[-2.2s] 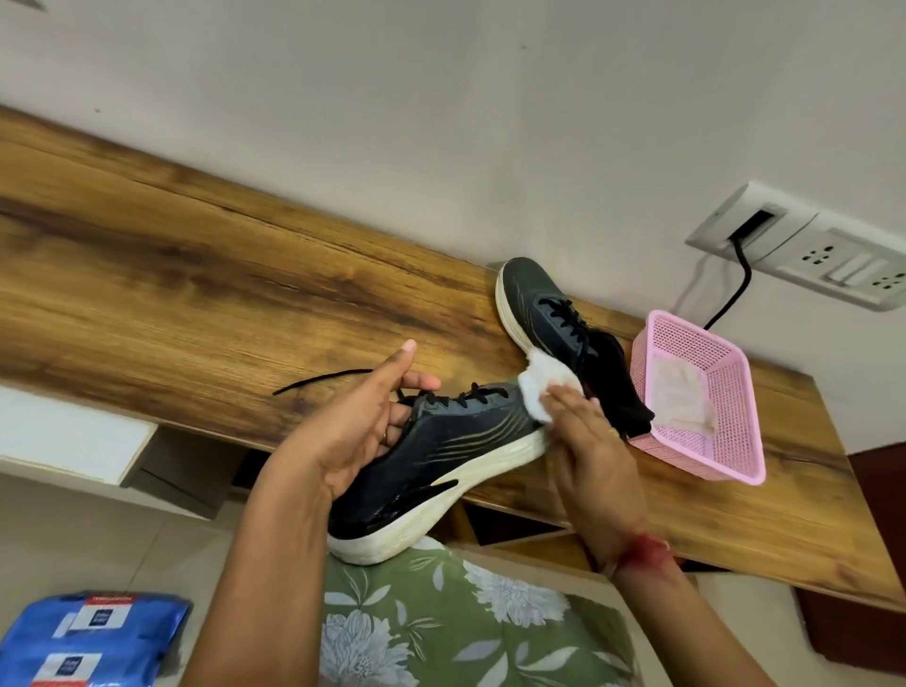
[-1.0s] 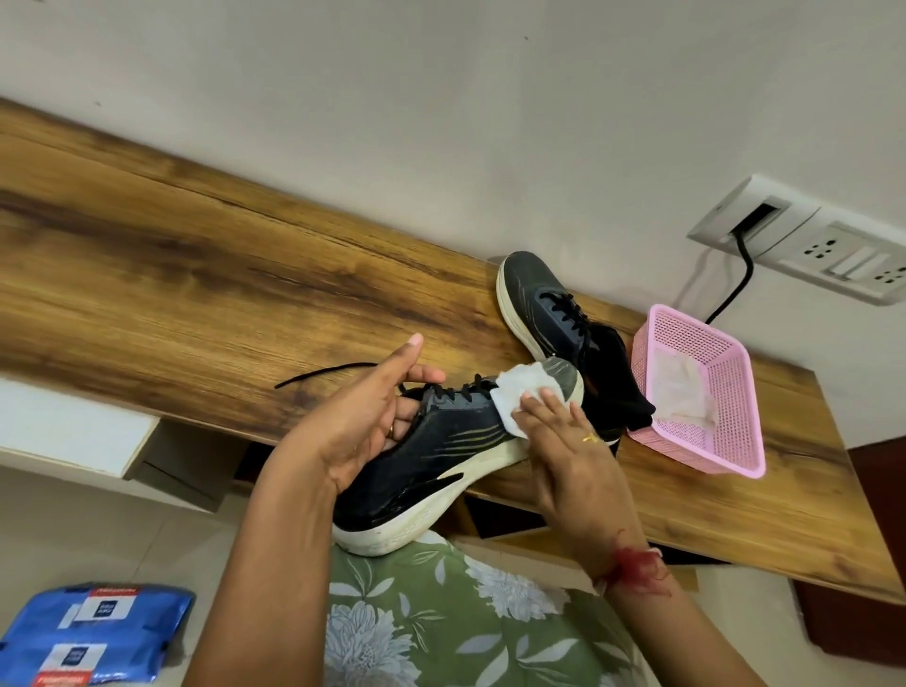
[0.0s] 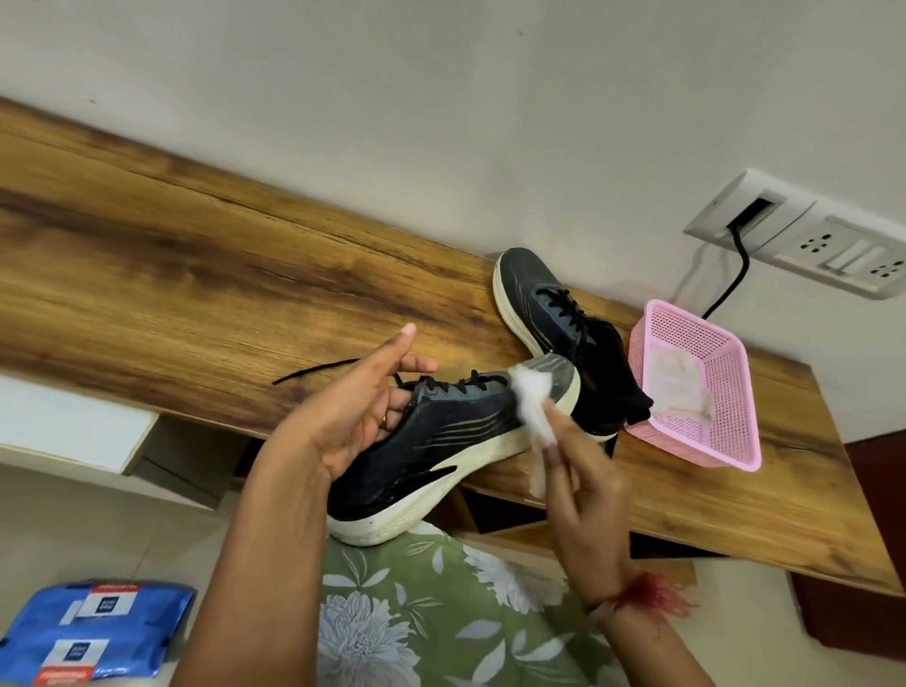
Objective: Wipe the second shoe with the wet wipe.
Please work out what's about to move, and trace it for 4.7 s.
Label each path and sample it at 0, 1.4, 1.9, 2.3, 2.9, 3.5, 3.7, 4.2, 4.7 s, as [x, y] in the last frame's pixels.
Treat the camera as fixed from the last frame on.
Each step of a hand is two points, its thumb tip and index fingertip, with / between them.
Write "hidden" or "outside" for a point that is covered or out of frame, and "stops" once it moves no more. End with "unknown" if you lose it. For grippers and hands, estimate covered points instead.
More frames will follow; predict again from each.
dark grey sneaker with white sole: [442, 441] [425, 459] [447, 449] [448, 451] [445, 444] stops
white wet wipe: [534, 408] [524, 424] [644, 447] [537, 452] [546, 447] [536, 452] [553, 434] [591, 460] [586, 419]
left hand: [418, 327]/[447, 366] [452, 358]/[434, 376] [453, 379]/[459, 383] [465, 439]/[424, 381] [440, 385]/[444, 364] [427, 355]/[446, 363] stops
right hand: [546, 446]/[544, 397] [531, 453]/[521, 423] [677, 456]/[675, 437] [523, 520]/[511, 470] [544, 513]/[529, 463] [535, 510]/[515, 471] [548, 498]/[535, 449] [616, 447]/[580, 417] [600, 431]/[578, 399]

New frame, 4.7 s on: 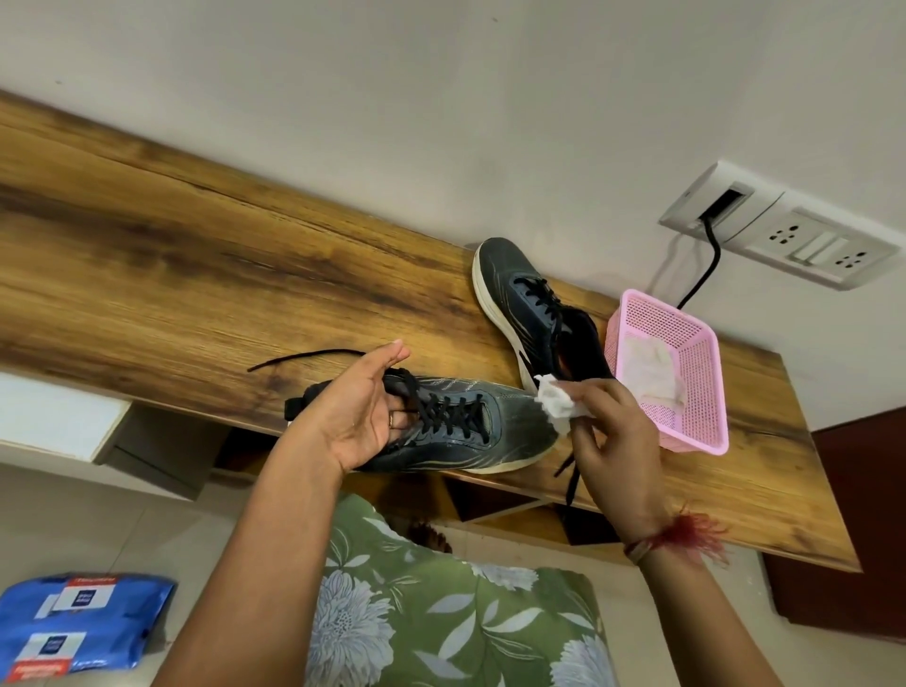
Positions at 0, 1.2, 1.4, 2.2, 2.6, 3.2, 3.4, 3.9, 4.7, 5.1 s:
dark grey sneaker with white sole: [423, 426] [424, 424] [423, 425] [424, 424] [422, 425] [404, 425] [391, 424] [395, 418] [388, 642] outside
white wet wipe: [558, 404] [561, 441] [537, 439] [524, 414] [528, 401] [509, 400] [497, 397] [492, 408] [631, 456] [781, 487]
left hand: [406, 340]/[422, 346] [407, 337]/[425, 346] [405, 338]/[424, 345] [405, 338]/[424, 345] [406, 338]/[422, 348] [378, 337]/[395, 347] [356, 327]/[378, 341] [403, 335]/[418, 350] outside/[346, 395] unknown
right hand: [571, 415]/[550, 384] [583, 418]/[532, 409] [584, 405]/[534, 398] [491, 469]/[499, 432] [521, 450]/[513, 411] [512, 445]/[492, 407] [509, 448]/[499, 393] [488, 443]/[471, 417] [685, 538]/[626, 460] [809, 623]/[789, 518]

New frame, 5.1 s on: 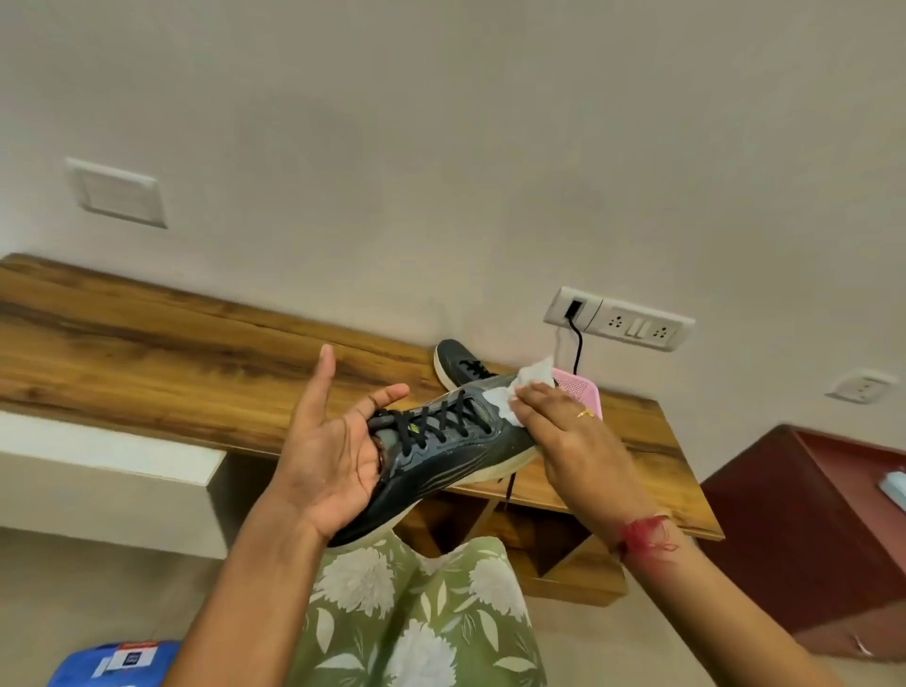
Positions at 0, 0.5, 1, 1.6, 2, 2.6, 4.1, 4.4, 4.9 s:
dark grey sneaker with white sole: [425, 450] [441, 424] [436, 418] [441, 425] [440, 435] [439, 436] [450, 447] [447, 450] [455, 444]
white wet wipe: [518, 392] [540, 374] [540, 370] [533, 384] [546, 396] [543, 384] [546, 380] [548, 375] [534, 390]
left hand: [334, 349]/[414, 387] [378, 326]/[431, 374] [367, 327]/[426, 370] [369, 338]/[433, 379] [375, 343]/[438, 384] [361, 343]/[428, 384] [347, 351]/[421, 387] [353, 352]/[418, 394] [362, 354]/[424, 392]
right hand: [544, 445]/[516, 398] [556, 435]/[537, 380] [566, 422]/[549, 372] [560, 423]/[541, 381] [540, 455]/[513, 415] [536, 443]/[511, 403] [535, 435]/[520, 385] [566, 411]/[543, 371] [524, 443]/[510, 378]

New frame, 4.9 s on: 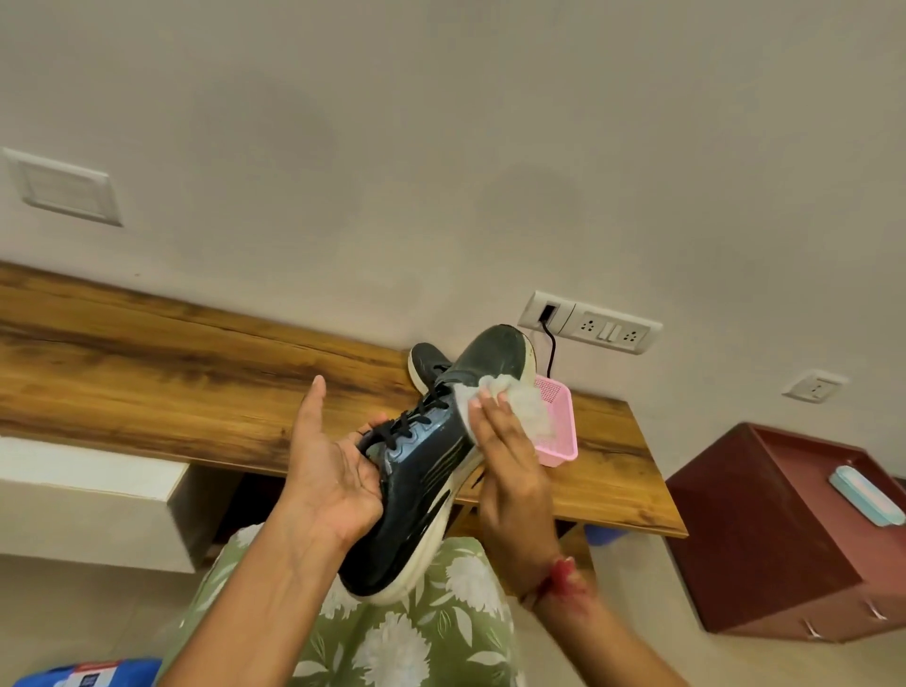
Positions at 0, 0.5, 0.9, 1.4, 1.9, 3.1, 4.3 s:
dark grey sneaker with white sole: [428, 460] [421, 476] [423, 472] [426, 471] [422, 469] [425, 462] [414, 478]
white wet wipe: [505, 405] [466, 421] [472, 422] [480, 414] [460, 437] [478, 422] [518, 424]
left hand: [332, 371]/[397, 407] [334, 374]/[398, 413] [339, 374]/[399, 411] [340, 370]/[400, 406] [338, 364]/[399, 404] [347, 354]/[402, 398] [339, 367]/[397, 410]
right hand: [496, 459]/[482, 394] [466, 464]/[441, 429] [490, 447]/[465, 418] [508, 436]/[495, 405] [475, 461]/[463, 436] [507, 429]/[491, 408] [533, 457]/[515, 435]

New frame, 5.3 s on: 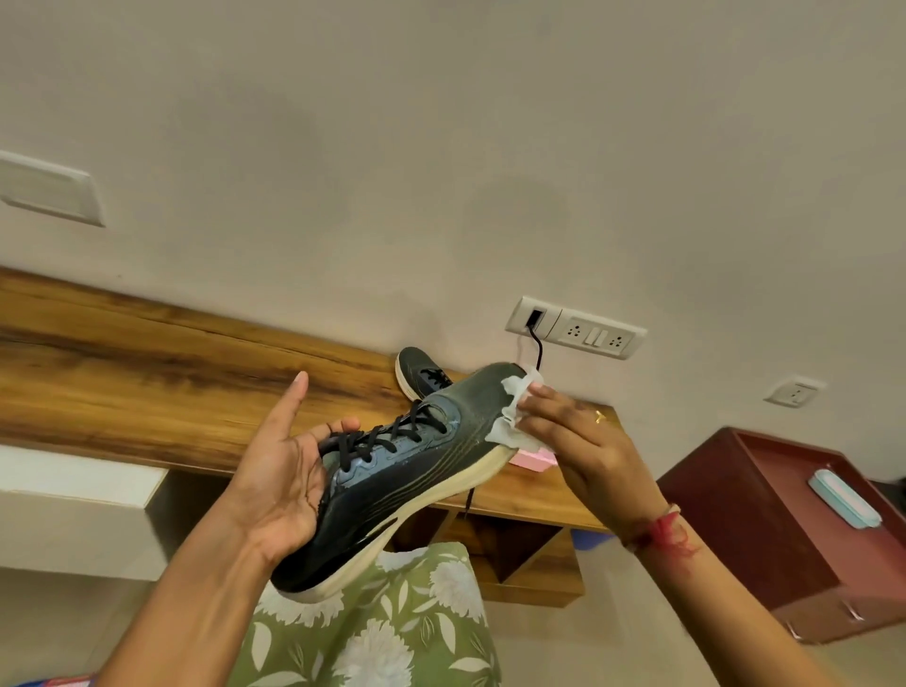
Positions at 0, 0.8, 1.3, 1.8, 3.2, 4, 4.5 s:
dark grey sneaker with white sole: [398, 472] [397, 477] [397, 485] [396, 490] [391, 478] [352, 465] [350, 461]
white wet wipe: [515, 412] [506, 409] [509, 412] [500, 430] [495, 420] [497, 432] [517, 400]
left hand: [317, 377]/[371, 425] [323, 389]/[361, 430] [332, 399]/[375, 443] [315, 386]/[361, 438] [368, 433]/[384, 451] [321, 433]/[337, 396] [319, 445]/[291, 389]
right hand: [541, 422]/[519, 407] [523, 440]/[503, 417] [515, 442]/[495, 420] [485, 463]/[476, 446] [483, 448]/[471, 434] [509, 440]/[493, 415] [530, 398]/[527, 383]

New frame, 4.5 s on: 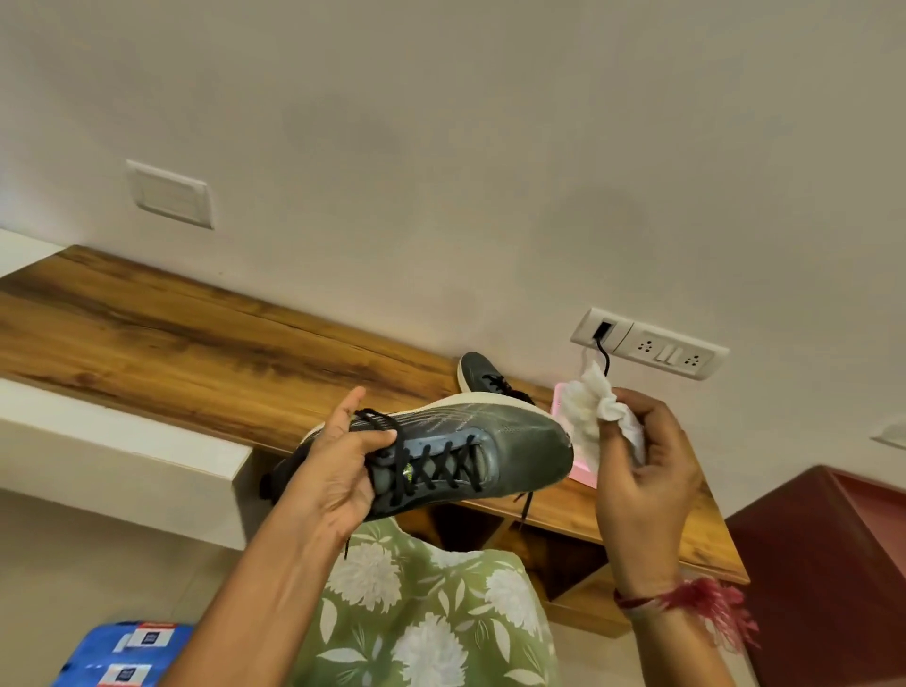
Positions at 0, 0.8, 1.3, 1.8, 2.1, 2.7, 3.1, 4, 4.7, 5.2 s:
dark grey sneaker with white sole: [422, 456] [439, 440] [439, 438] [438, 441] [436, 442] [449, 443] [451, 444] [455, 447] [455, 448] [463, 447]
white wet wipe: [595, 411] [563, 419] [566, 415] [529, 432] [522, 432] [534, 433] [557, 435] [582, 439] [563, 444] [555, 442]
left hand: [396, 437]/[371, 383] [354, 364]/[403, 365] [355, 369]/[416, 361] [347, 366]/[413, 352] [336, 363]/[408, 355] [350, 366]/[425, 360] [348, 372]/[425, 367] [342, 379]/[430, 382] [346, 379]/[423, 397] [361, 380]/[432, 400]
right hand: [609, 410]/[606, 394] [576, 451]/[569, 405] [576, 454]/[574, 407] [539, 470]/[522, 426] [538, 471]/[514, 427] [543, 464]/[526, 422] [570, 473]/[552, 426] [571, 488]/[582, 429] [571, 483]/[566, 433] [562, 481]/[552, 435]

